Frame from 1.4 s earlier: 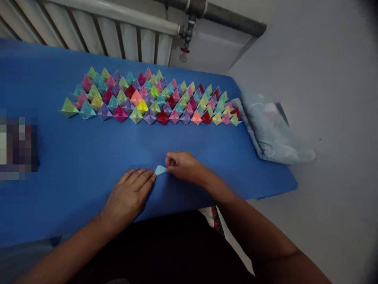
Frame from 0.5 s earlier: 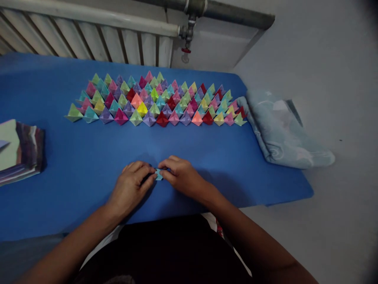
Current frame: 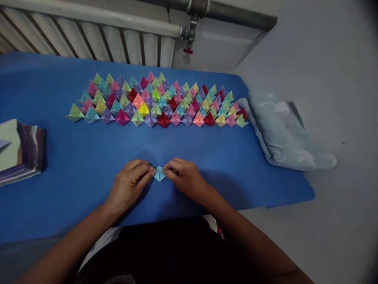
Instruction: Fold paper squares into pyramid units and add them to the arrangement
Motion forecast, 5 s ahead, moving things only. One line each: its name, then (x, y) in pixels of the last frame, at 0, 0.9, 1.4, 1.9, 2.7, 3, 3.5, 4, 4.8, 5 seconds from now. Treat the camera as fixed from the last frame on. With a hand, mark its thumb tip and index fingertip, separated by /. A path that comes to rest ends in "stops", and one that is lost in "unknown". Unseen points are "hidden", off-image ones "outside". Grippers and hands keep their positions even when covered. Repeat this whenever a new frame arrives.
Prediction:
light blue origami paper unit: (159, 174) (159, 157) (162, 149) (161, 150) (162, 151) (162, 152) (161, 149) (161, 144) (161, 149) (160, 149)
left hand: (153, 171)/(156, 173) (157, 151)/(157, 146) (160, 145)/(165, 136) (158, 143)/(166, 140) (158, 143)/(159, 146) (159, 143)/(159, 146) (158, 141)/(159, 141) (161, 147)/(157, 142) (158, 147)/(152, 144) (157, 147)/(154, 145)
right hand: (164, 170)/(162, 174) (165, 163)/(160, 166) (164, 147)/(163, 145) (166, 145)/(166, 147) (167, 144)/(166, 147) (163, 143)/(163, 145) (164, 143)/(157, 139) (169, 140)/(167, 139) (165, 138)/(158, 135) (165, 144)/(158, 141)

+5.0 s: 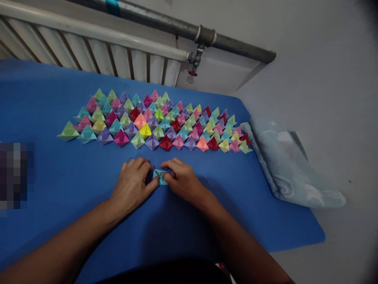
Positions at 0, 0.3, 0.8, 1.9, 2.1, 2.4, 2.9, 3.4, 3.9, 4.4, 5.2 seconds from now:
left hand: (157, 175)/(154, 171) (155, 174)/(155, 173) (153, 170)/(154, 174) (154, 171)/(154, 172) (153, 170)/(152, 175) (152, 171)/(155, 169) (155, 172)/(152, 170) (155, 173)/(154, 171) (155, 171)/(153, 173) (154, 170)/(153, 173) (158, 184)/(151, 167)
right hand: (166, 172)/(159, 168) (164, 172)/(159, 173) (162, 171)/(162, 175) (164, 172)/(162, 174) (164, 172)/(163, 175) (166, 174)/(163, 170) (164, 174)/(163, 170) (163, 174)/(162, 169) (162, 171)/(162, 173) (162, 170)/(160, 172) (164, 163)/(158, 158)

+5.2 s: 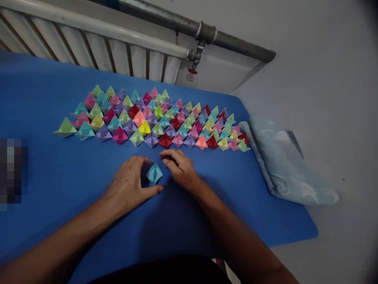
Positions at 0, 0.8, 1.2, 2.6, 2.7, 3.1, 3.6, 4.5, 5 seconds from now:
left hand: (157, 181)/(150, 165) (150, 173)/(145, 164) (151, 170)/(150, 167) (148, 166)/(150, 163) (145, 166)/(149, 161) (142, 170)/(154, 167) (143, 171)/(156, 169) (140, 161)/(146, 162) (140, 161)/(147, 162)
right hand: (164, 160)/(158, 156) (162, 157)/(156, 154) (158, 167)/(155, 165) (159, 165)/(156, 161) (164, 164)/(160, 159) (169, 173)/(157, 171) (168, 173)/(159, 171) (159, 176)/(157, 177) (158, 177)/(155, 177)

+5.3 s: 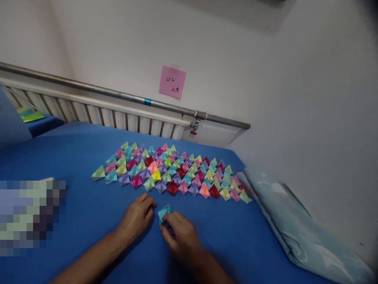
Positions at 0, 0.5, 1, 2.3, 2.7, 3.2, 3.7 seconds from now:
light blue origami paper unit: (164, 213) (164, 214) (163, 173) (180, 148) stops
left hand: (149, 207)/(155, 209) (150, 208)/(156, 211) (152, 213)/(159, 217) (152, 221)/(159, 223) (152, 221)/(159, 224) (151, 218)/(158, 220) (151, 218)/(157, 221)
right hand: (164, 225)/(162, 226) (165, 223)/(162, 229) (172, 177)/(170, 182) (184, 149)/(182, 151) (183, 152)/(181, 153) stops

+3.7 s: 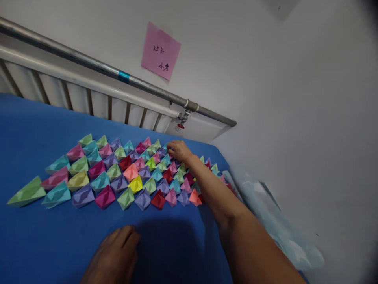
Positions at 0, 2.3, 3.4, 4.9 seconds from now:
left hand: (129, 245)/(137, 247) outside outside outside
right hand: (169, 149)/(166, 150) (158, 257)/(150, 256) outside outside

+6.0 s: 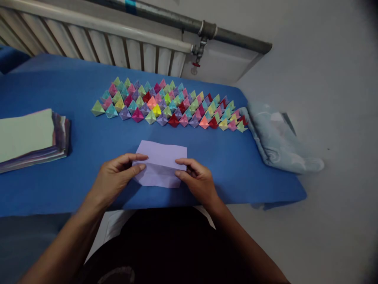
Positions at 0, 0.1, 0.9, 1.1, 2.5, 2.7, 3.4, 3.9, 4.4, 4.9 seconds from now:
lavender paper square: (161, 164) (161, 164) (164, 174) (161, 176) (159, 171) (159, 171) (158, 172) (161, 174) (156, 178) (157, 190)
left hand: (147, 165)/(146, 157) (147, 165)/(147, 157) (144, 181)/(152, 175) (161, 192)/(166, 187) (166, 179)/(161, 183) (166, 179)/(161, 181) (155, 190)/(170, 184) (164, 193)/(165, 187) (153, 192)/(162, 191) (150, 180)/(145, 177)
right hand: (177, 170)/(174, 162) (179, 169)/(175, 162) (179, 187)/(172, 190) (178, 190)/(172, 189) (179, 176)/(183, 180) (179, 175)/(183, 180) (180, 175)/(185, 179) (181, 184)/(186, 191) (182, 185)/(183, 182) (160, 198)/(157, 170)

